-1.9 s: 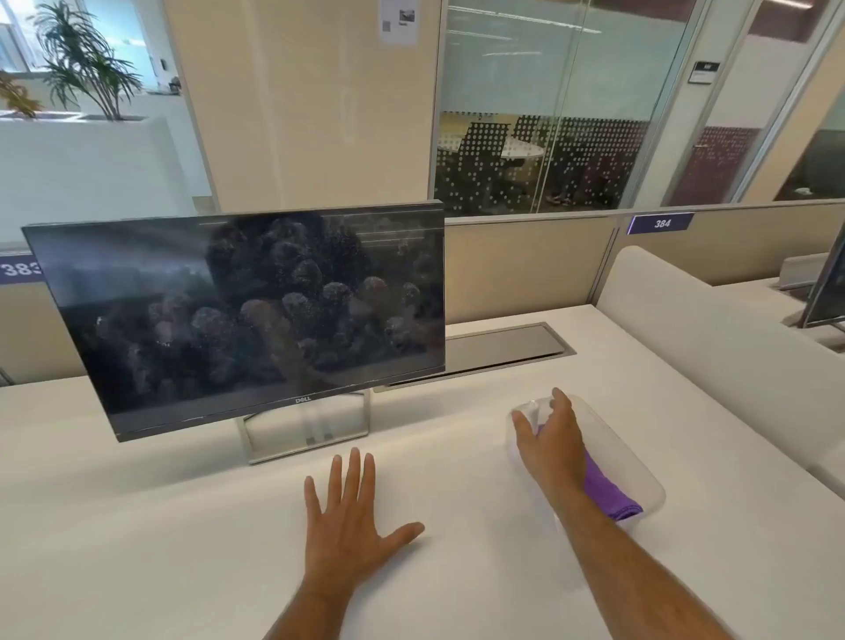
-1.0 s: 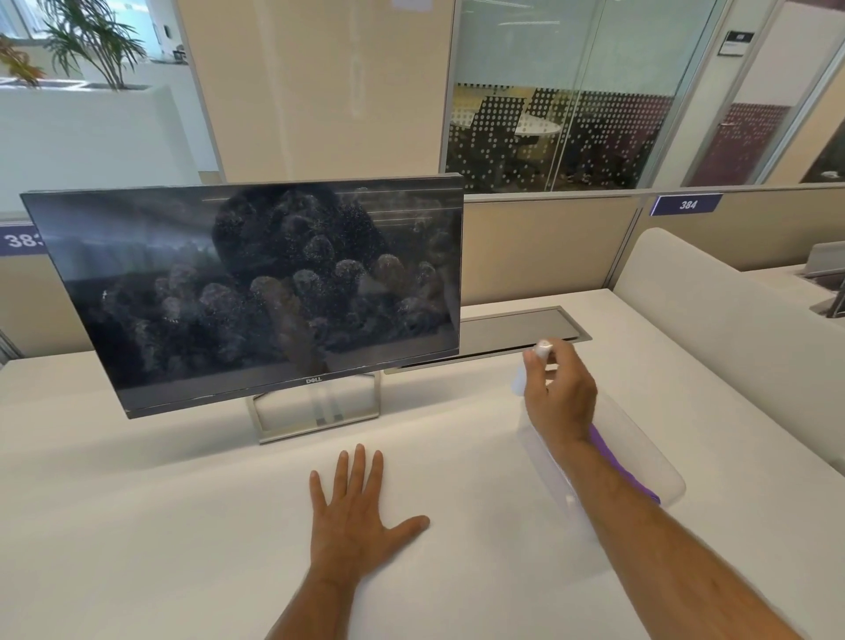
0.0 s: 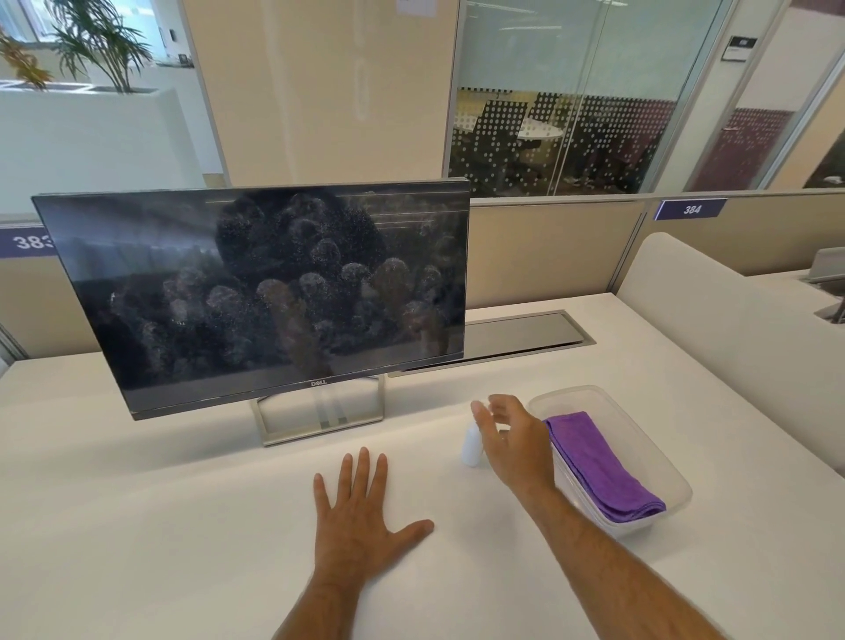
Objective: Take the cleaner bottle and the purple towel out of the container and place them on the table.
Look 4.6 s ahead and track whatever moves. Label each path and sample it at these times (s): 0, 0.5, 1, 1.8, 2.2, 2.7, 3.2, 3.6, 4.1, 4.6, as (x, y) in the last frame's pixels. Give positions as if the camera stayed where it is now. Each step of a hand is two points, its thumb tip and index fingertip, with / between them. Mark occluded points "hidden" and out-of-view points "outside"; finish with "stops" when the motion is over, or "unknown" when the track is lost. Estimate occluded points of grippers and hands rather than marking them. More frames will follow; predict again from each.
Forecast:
purple towel: (603, 466) (583, 468) (577, 459) (561, 404) (427, 450) (347, 533) (348, 541) (353, 550) (344, 554) (355, 552)
left hand: (427, 519)/(378, 451) (427, 521)/(378, 452) (427, 520)/(378, 452) (420, 501)/(376, 454) (398, 436)/(390, 431) (340, 484)/(349, 482) (315, 528)/(325, 503) (289, 553)/(288, 525) (353, 585)/(308, 509) (393, 531)/(362, 473)
right hand: (486, 399)/(492, 399) (555, 436)/(576, 429) (568, 454)/(577, 445) (559, 368)/(567, 382) (415, 402)/(426, 400) (348, 474)/(344, 473) (388, 487)/(369, 484) (420, 506)/(419, 478) (352, 566)/(381, 488) (429, 475)/(444, 449)

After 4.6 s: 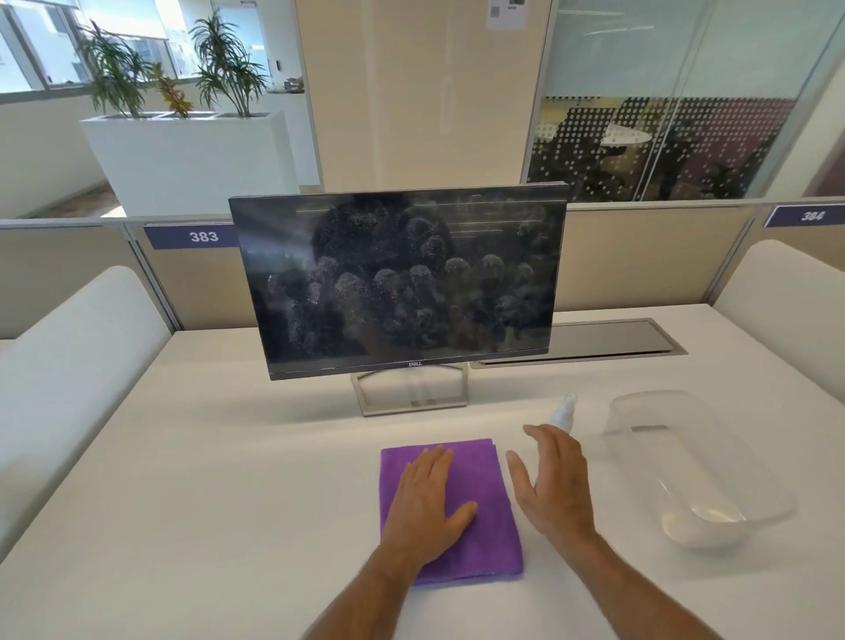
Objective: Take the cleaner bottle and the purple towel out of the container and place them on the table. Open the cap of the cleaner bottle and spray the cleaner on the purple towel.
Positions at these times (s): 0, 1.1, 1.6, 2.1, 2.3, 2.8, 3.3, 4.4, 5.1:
small white spray bottle: (561, 424) (561, 430) (526, 428) (482, 430) (470, 428) (458, 428) (444, 428) (475, 447) (483, 456)
small clear bottle cap: (570, 402) (557, 401) (516, 392) (467, 399) (453, 400) (435, 403) (407, 378) (250, 475) (251, 481)
left hand: (481, 499)/(452, 447) (566, 400)/(561, 385) (520, 392)/(528, 391) (463, 396)/(485, 401) (451, 397)/(470, 402) (425, 396)/(448, 406) (406, 379)/(419, 381) (258, 488)/(255, 469) (302, 471)/(293, 446)
right hand: (516, 453)/(531, 431) (542, 431)/(552, 422) (509, 428)/(507, 413) (462, 428)/(458, 417) (449, 433)/(447, 423) (432, 435)/(430, 413) (432, 423)/(428, 427) (459, 435)/(462, 424) (473, 437)/(471, 408)

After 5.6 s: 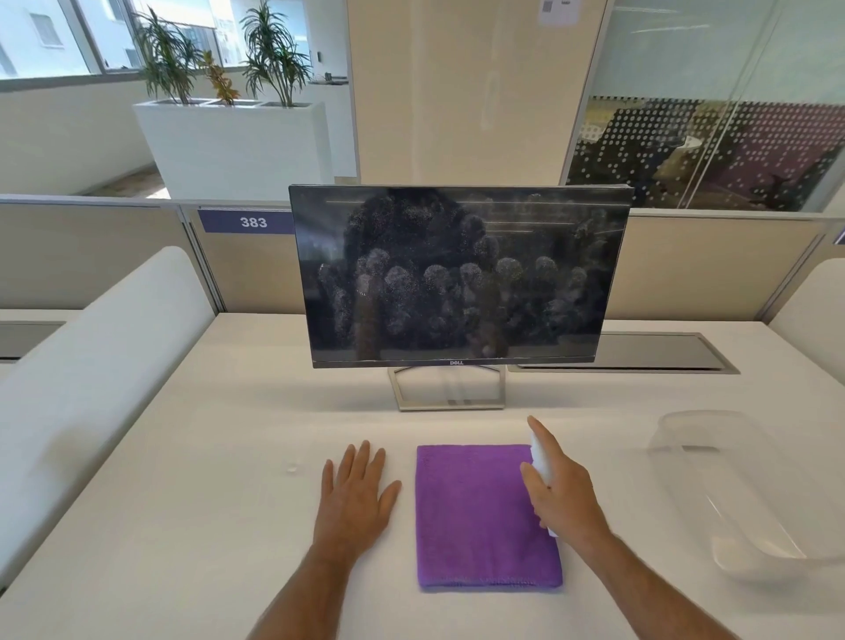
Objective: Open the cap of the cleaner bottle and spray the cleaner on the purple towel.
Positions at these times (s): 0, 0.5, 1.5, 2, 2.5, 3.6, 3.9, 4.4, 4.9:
small white spray bottle: (541, 472) (545, 477) (549, 468) (538, 466) (531, 460) (493, 456) (503, 478) (527, 487) (550, 487)
left hand: (393, 480)/(379, 446) (393, 484)/(378, 446) (395, 485)/(379, 445) (395, 484)/(379, 445) (394, 485)/(380, 445) (395, 485)/(379, 445) (393, 485)/(378, 447) (391, 493)/(377, 454) (391, 499)/(377, 460)
right hand: (525, 466)/(534, 418) (540, 493)/(540, 437) (532, 471)/(546, 416) (526, 475)/(524, 422) (522, 471)/(517, 418) (485, 462)/(477, 410) (499, 487)/(485, 438) (529, 496)/(509, 446) (556, 502)/(538, 445)

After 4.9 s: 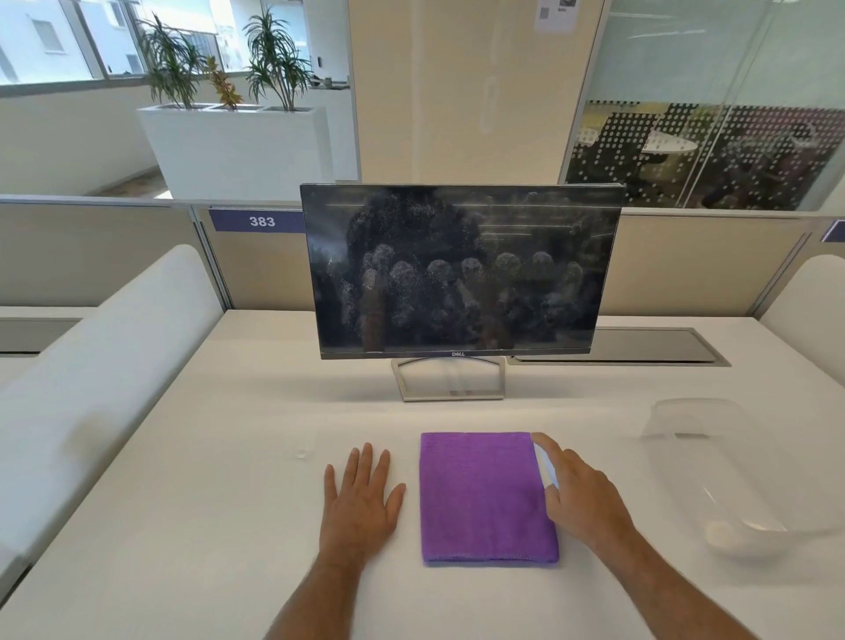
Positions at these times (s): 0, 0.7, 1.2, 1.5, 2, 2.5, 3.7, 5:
small white spray bottle: (548, 470) (562, 492) (574, 528) (565, 528) (529, 517) (499, 506) (541, 501) (589, 415)
right hand: (553, 484)/(537, 431) (563, 503)/(543, 446) (581, 536)/(543, 476) (570, 533)/(536, 478) (537, 519)/(499, 469) (509, 503)/(472, 453) (556, 518)/(523, 464) (566, 418)/(596, 406)

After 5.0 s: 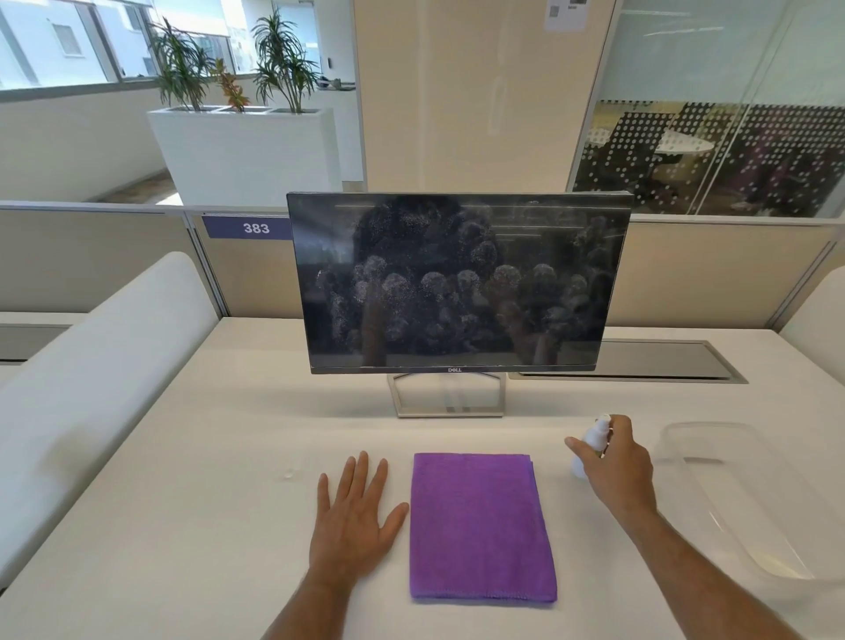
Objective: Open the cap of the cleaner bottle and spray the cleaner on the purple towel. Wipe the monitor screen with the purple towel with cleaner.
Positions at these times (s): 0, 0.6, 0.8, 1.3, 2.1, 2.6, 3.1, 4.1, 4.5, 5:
purple towel: (479, 525) (479, 525) (479, 525) (479, 525) (461, 508) (488, 511) (471, 497) (626, 264) (599, 255) (590, 256)
left hand: (400, 505)/(381, 456) (402, 504)/(381, 457) (400, 504)/(381, 457) (413, 484)/(400, 480) (451, 445)/(460, 434) (501, 434)/(517, 428) (500, 398)/(508, 374) (446, 183)/(415, 179) (451, 198)/(411, 214) (455, 201)/(415, 211)
right hand: (568, 441)/(602, 429) (567, 446)/(605, 432) (566, 449)/(609, 430) (540, 488)/(558, 487) (507, 478)/(523, 461) (532, 414)/(470, 441) (559, 434)/(485, 422) (613, 237)/(620, 236) (550, 228)/(615, 213) (540, 245)/(598, 217)

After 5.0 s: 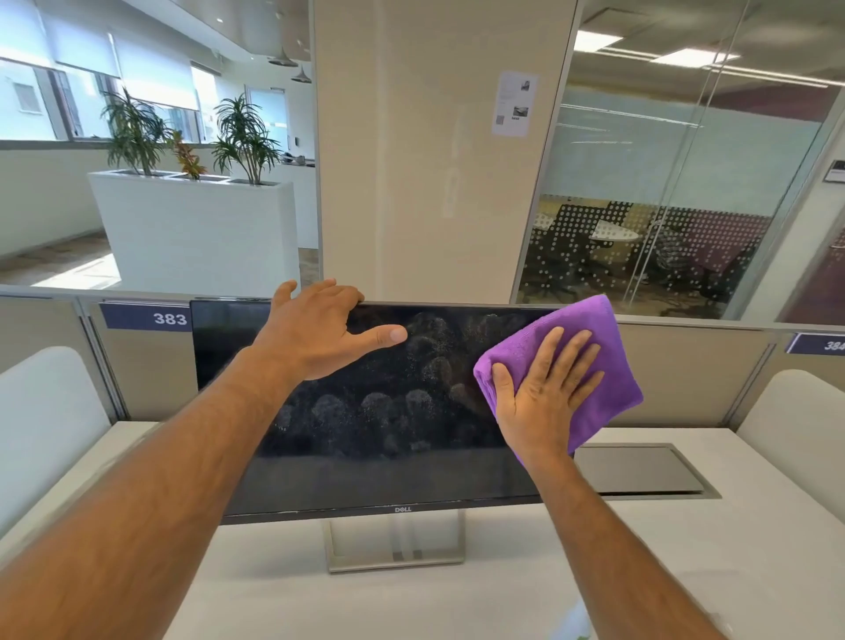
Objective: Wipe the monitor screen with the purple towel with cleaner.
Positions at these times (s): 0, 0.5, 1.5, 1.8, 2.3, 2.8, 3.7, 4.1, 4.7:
purple towel: (557, 380) (526, 380) (549, 379) (514, 352) (547, 404) (482, 445) (484, 495) (491, 452) (501, 414)
left hand: (400, 323)/(355, 322) (404, 339)/(359, 308) (402, 352)/(357, 307) stops
right hand: (500, 361)/(561, 332) (463, 389)/(515, 340) (480, 375)/(537, 330) (441, 362)/(493, 308) (485, 402)/(542, 364) (413, 456)/(461, 405) (424, 498)/(472, 458) (431, 451)/(476, 408) (432, 433)/(470, 380)

